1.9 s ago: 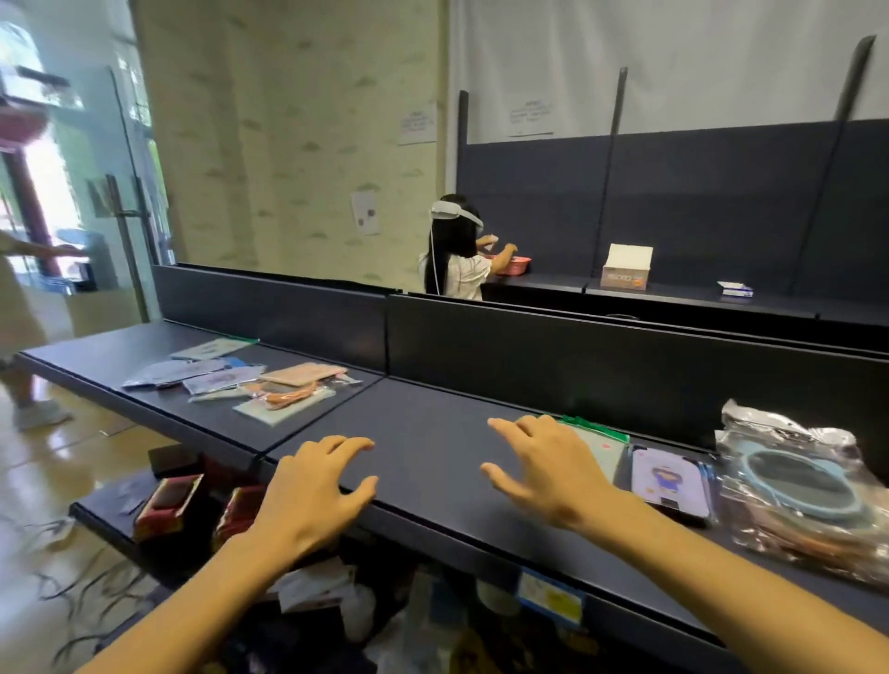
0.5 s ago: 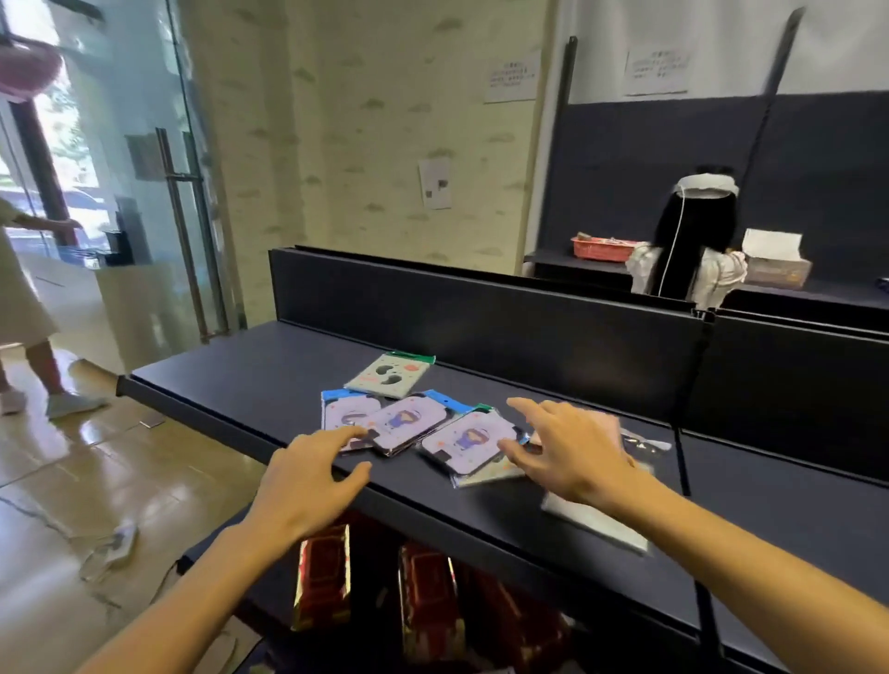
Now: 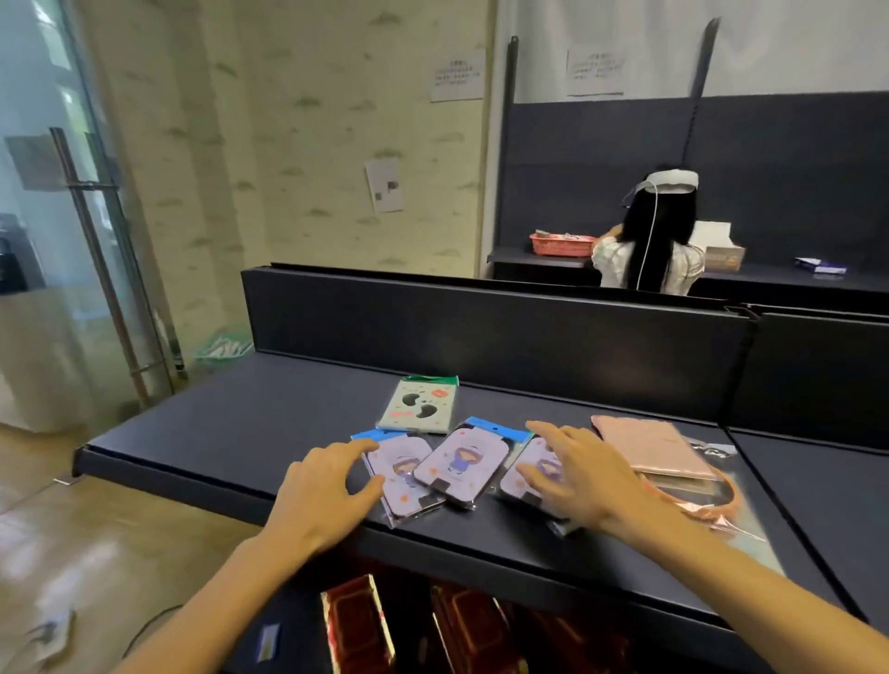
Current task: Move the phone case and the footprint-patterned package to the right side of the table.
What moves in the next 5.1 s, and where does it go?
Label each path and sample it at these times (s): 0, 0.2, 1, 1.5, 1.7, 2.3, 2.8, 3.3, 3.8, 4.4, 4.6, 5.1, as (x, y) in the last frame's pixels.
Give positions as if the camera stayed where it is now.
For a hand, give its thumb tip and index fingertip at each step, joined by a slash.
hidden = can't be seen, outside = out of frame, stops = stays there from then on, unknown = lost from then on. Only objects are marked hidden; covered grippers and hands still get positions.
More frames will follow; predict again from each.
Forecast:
green footprint-patterned package: (420, 404) (420, 404) (423, 404) (416, 408) (412, 408) (411, 401) (457, 402) (652, 495) (886, 520) outside outside outside
purple cartoon phone case: (464, 460) (464, 460) (458, 457) (451, 454) (457, 455) (454, 446) (567, 469) outside outside outside outside outside
left hand: (386, 473)/(379, 440) (373, 442)/(370, 417) (404, 411)/(405, 395) (392, 417)/(397, 389) (390, 420)/(394, 386) (387, 420)/(398, 384) (430, 433)/(439, 385) (629, 536)/(631, 459) (870, 555)/(853, 484) outside outside outside
right hand: (516, 459)/(525, 412) (482, 441)/(496, 401) (437, 461)/(478, 451) (411, 450)/(473, 454) (428, 457)/(472, 444) (432, 453)/(461, 431) (549, 486)/(579, 452) outside outside outside outside outside

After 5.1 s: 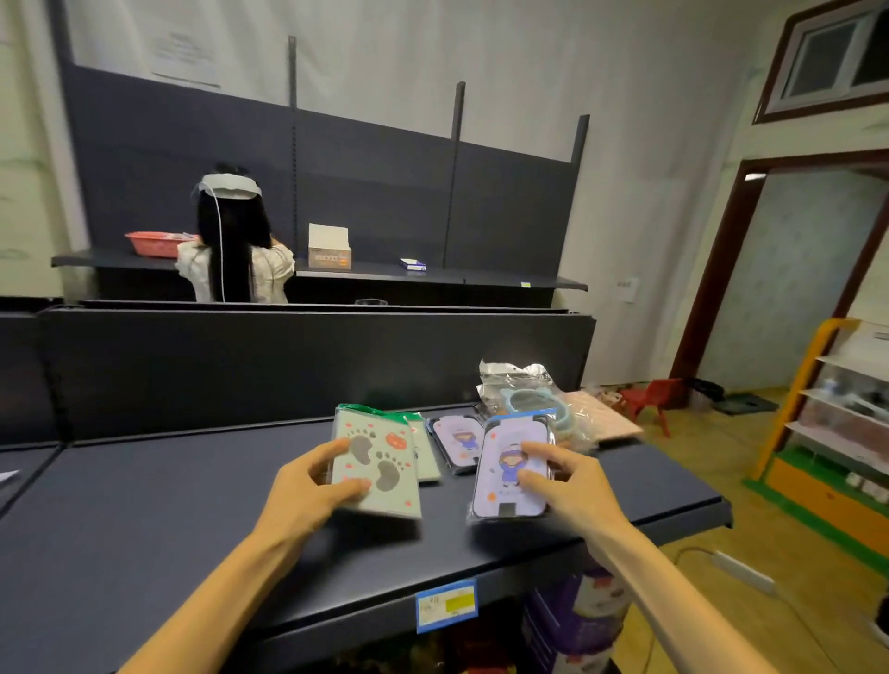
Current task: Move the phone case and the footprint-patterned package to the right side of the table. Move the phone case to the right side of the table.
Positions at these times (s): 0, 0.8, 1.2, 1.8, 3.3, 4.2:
green footprint-patterned package: (376, 463) (393, 448) (397, 447) (386, 444) stops
purple cartoon phone case: (511, 467) (464, 420) (461, 443) (472, 436) stops
left hand: (363, 491)/(349, 447) (405, 456)/(380, 422) (426, 448)/(398, 420) (394, 502)/(351, 464) outside outside
right hand: (519, 479)/(517, 448) (480, 422)/(470, 410) (484, 418)/(478, 401) (428, 451)/(410, 423) outside outside

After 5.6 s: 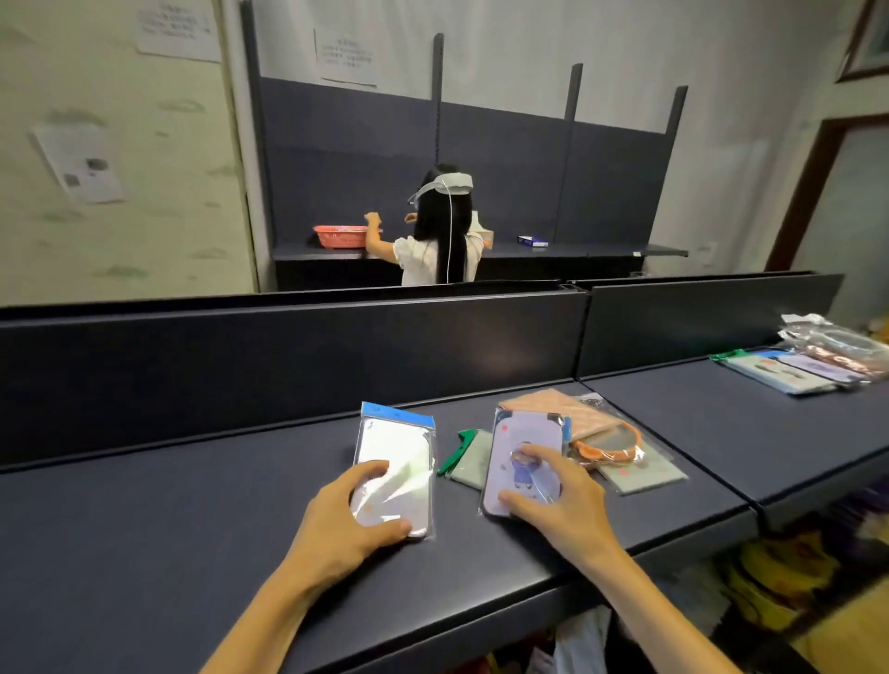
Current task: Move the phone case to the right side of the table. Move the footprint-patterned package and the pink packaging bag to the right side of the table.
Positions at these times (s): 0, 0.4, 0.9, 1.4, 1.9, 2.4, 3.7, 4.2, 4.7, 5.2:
purple cartoon phone case: (393, 472) (398, 470) (563, 460) (765, 495) (818, 429) (852, 401) (792, 341) (794, 347) (821, 354) (816, 360)
purple cartoon phone case: (526, 464) (524, 476) (727, 486) outside outside outside (842, 350) (842, 360) hidden hidden
left hand: (411, 528)/(392, 465) (409, 503)/(402, 466) (579, 501)/(567, 457) (807, 527)/(779, 486) (844, 448)/(838, 424) (883, 418)/(878, 396) (827, 350)/(814, 336) (830, 356)/(817, 342) (856, 358)/(846, 346) (872, 361)/(835, 352)
right hand: (498, 495)/(514, 455) (525, 492)/(528, 453) (749, 504)/(744, 463) outside outside outside (856, 354)/(836, 340) (846, 341)/(827, 329) (882, 323)/(866, 318) outside/(874, 320)

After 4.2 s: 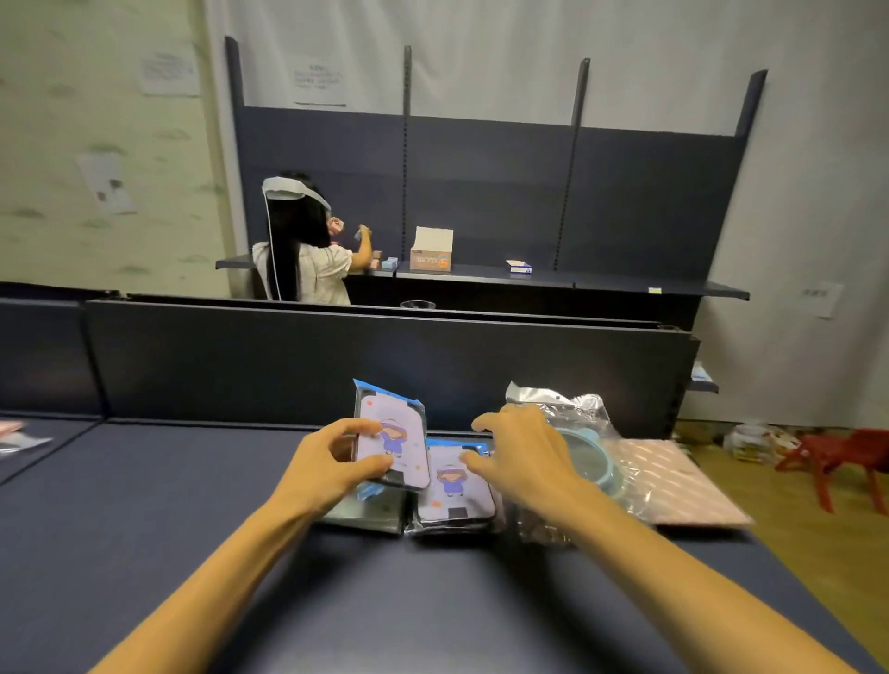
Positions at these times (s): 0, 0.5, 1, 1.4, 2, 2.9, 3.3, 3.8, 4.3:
purple cartoon phone case: (392, 438) (455, 461) stops
left hand: (387, 466)/(383, 436) (457, 484)/(453, 457) (421, 496)/(405, 461) (222, 587)/(217, 528) outside outside outside outside outside
right hand: (463, 447)/(472, 419) (549, 427)/(547, 413) (523, 450)/(514, 416) (343, 511)/(339, 466) outside outside outside outside outside

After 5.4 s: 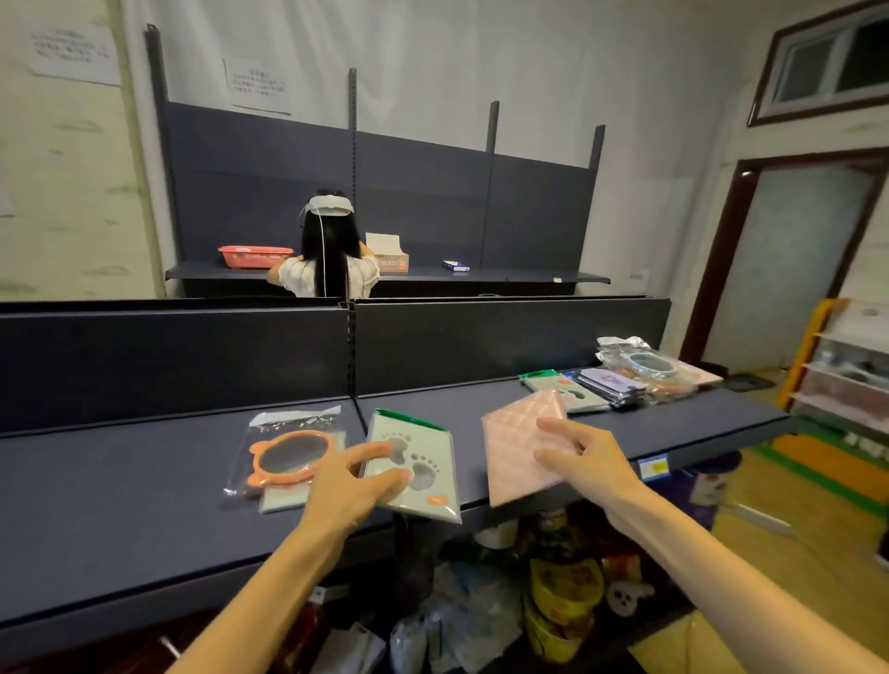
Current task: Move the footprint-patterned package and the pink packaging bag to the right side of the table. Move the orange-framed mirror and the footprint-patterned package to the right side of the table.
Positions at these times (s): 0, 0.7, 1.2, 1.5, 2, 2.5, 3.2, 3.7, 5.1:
green footprint-patterned package: (413, 466) (547, 414) (559, 388) stops
pink quilted packaging bag: (526, 446) (631, 409) (635, 375) (646, 372) (739, 379) (753, 365) (695, 363) (686, 368) hidden
left hand: (406, 472)/(402, 451) (549, 422)/(540, 402) (566, 393)/(558, 379) (578, 389)/(565, 381) (683, 387)/(659, 379) (713, 365)/(681, 356) (694, 357)/(664, 353) (712, 357)/(677, 353) (635, 466)/(573, 459)
right hand: (538, 452)/(535, 418) (642, 414)/(638, 389) (647, 377)/(640, 357) (662, 372)/(654, 353) (757, 381)/(747, 361) (770, 368)/(763, 351) (714, 361)/(703, 348) (712, 362)/(695, 350) (617, 406)/(591, 376)

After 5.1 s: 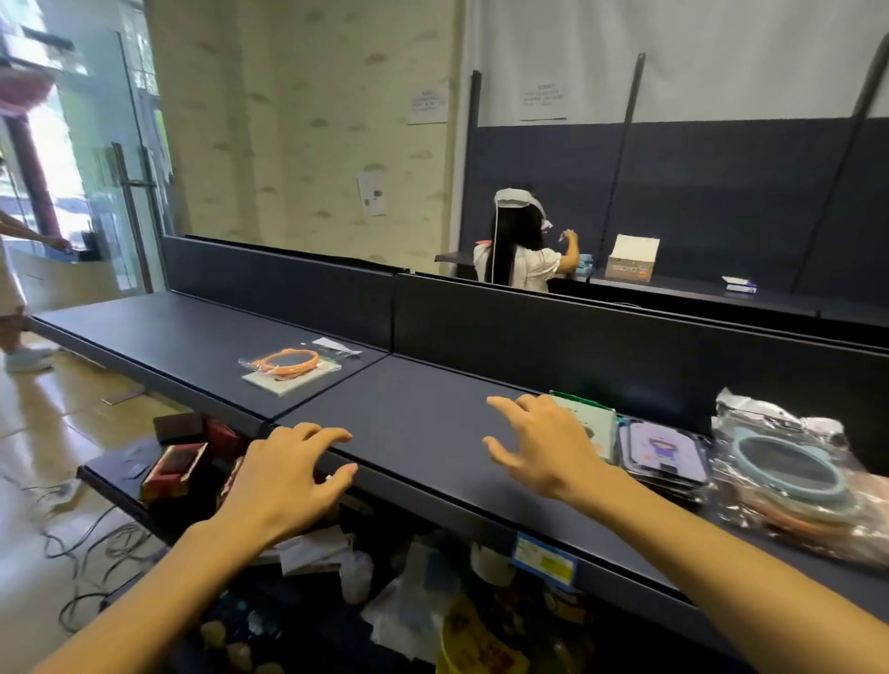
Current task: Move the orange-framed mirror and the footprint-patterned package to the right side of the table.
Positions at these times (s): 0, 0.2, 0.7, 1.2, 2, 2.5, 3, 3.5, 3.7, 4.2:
orange-framed mirror in clear bag: (288, 361) (288, 361) (288, 361) (288, 361) (284, 357) (292, 363) (302, 374) (338, 372) (353, 378) (362, 383)
green footprint-patterned package: (285, 379) (285, 379) (285, 379) (285, 379) (285, 379) (285, 379) (285, 379) (292, 373) (297, 378) (303, 389)
left hand: (355, 464)/(352, 436) (303, 450)/(306, 426) (232, 387)/(241, 376) (180, 369)/(207, 363) (217, 345)/(242, 342) (230, 343)/(262, 344) (242, 361)/(267, 357) (278, 373)/(293, 360) (282, 380)/(295, 360) (289, 382)/(302, 367)
right hand: (483, 431)/(487, 386) (447, 420)/(454, 382) (345, 371)/(356, 345) (283, 362)/(307, 348) (251, 357)/(292, 343) (264, 367)/(291, 346) (265, 371)/(304, 352) (304, 374)/(340, 348) (321, 381)/(354, 353) (331, 386)/(365, 362)

